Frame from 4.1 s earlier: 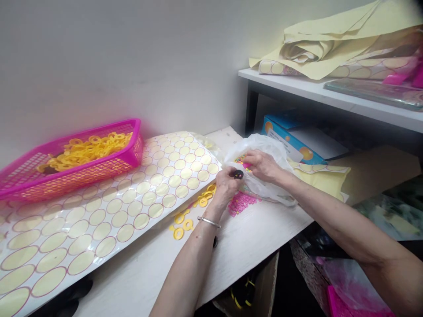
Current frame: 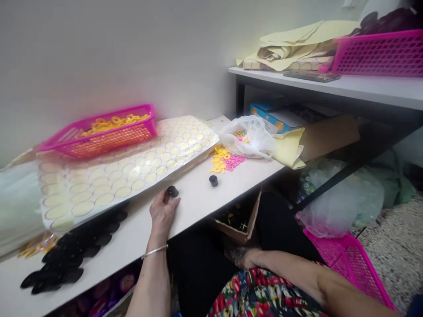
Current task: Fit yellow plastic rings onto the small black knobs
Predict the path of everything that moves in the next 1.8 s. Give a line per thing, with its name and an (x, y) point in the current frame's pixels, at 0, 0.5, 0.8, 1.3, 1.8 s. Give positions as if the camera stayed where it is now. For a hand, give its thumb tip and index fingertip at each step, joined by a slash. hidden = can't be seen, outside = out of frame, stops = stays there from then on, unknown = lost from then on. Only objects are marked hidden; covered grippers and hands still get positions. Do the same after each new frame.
left hand: (179, 199)/(170, 190) (181, 202)/(169, 194) (178, 199)/(167, 192) (190, 196)/(185, 190) (217, 179)/(207, 174)

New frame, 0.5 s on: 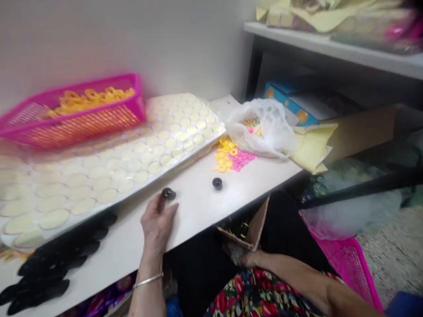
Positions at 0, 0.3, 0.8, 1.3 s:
small black knob: (168, 195) (162, 192) stops
small black knob: (217, 184) (217, 184) (217, 184) (209, 174)
left hand: (174, 201)/(161, 190) (171, 197)/(159, 187) (185, 197)/(179, 188) (218, 174)/(207, 168)

